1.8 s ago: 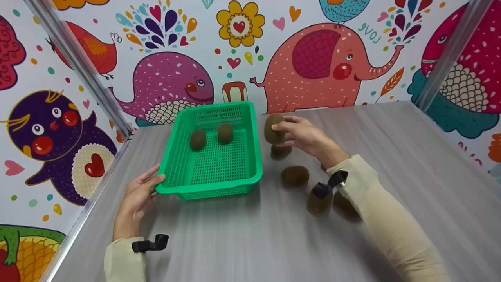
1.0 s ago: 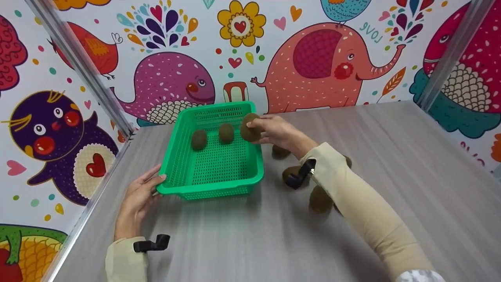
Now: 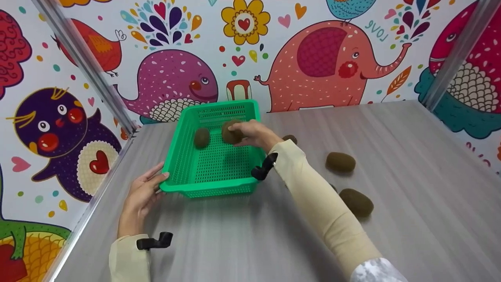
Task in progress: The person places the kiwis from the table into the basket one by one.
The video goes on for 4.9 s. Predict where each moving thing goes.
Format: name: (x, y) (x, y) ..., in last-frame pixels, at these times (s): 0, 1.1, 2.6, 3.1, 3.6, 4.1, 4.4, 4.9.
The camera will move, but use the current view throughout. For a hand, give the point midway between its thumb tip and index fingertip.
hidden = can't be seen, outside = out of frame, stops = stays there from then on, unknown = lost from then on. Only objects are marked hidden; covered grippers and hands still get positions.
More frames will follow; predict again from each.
brown kiwi: (232, 132) (228, 147) (214, 148) stops
right hand: (237, 128) (232, 141) (256, 131) (270, 137) (293, 141) (314, 138) (324, 135) (336, 136)

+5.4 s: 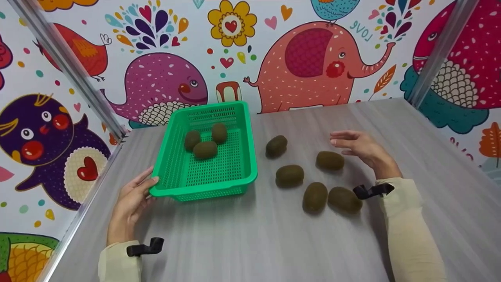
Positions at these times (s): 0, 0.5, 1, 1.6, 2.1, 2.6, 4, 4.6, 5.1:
brown kiwi: (330, 161) (330, 161) (330, 161) (330, 161) (330, 158) (331, 153) (318, 139) (304, 129) (291, 124)
right hand: (329, 141) (331, 148) (328, 153) (327, 160) (327, 158) (327, 153) (317, 136) (304, 126) (288, 121)

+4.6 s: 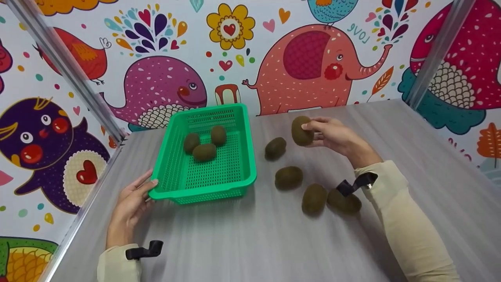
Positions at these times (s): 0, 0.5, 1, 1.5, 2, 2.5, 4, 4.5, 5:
brown kiwi: (302, 131) (288, 125) (274, 120) (260, 114) (241, 120) (228, 129) (225, 147) (232, 141) (232, 141)
right hand: (303, 127) (287, 123) (273, 118) (258, 112) (240, 117) (229, 125) (225, 141) (230, 144) (228, 138)

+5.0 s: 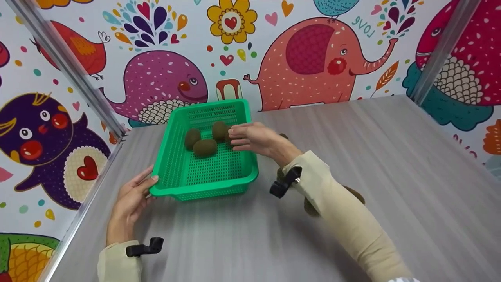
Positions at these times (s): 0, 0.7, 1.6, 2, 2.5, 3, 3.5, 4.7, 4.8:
brown kiwi: (354, 196) (354, 196) (354, 196) (354, 196) (354, 196) (354, 196) (354, 196) (346, 192) (345, 190)
right hand: (230, 134) (249, 136) (291, 154) (309, 163) (330, 169) (339, 179) (338, 189) stops

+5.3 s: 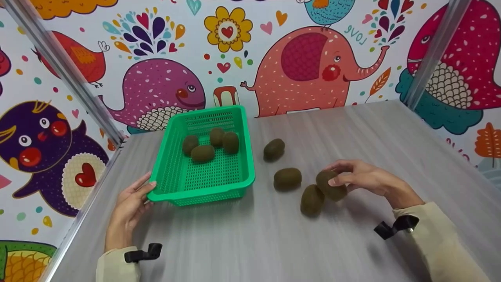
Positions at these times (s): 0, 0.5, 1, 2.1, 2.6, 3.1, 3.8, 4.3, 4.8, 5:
brown kiwi: (331, 185) (320, 176) (300, 164) (263, 156) (246, 155) (231, 154) (216, 159) (204, 162) (203, 168) (203, 169)
right hand: (327, 182) (318, 171) (300, 161) (261, 151) (245, 150) (229, 151) (214, 157) (210, 154) (209, 159) (208, 161)

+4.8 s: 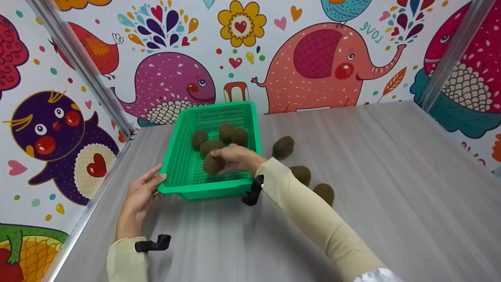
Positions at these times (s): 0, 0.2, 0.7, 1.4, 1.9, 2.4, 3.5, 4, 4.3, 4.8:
brown kiwi: (214, 162) (214, 163) (200, 163) stops
right hand: (219, 154) (218, 156) (221, 156) (217, 150) (228, 152) (256, 157) (320, 167) (325, 178) (323, 184) (321, 192)

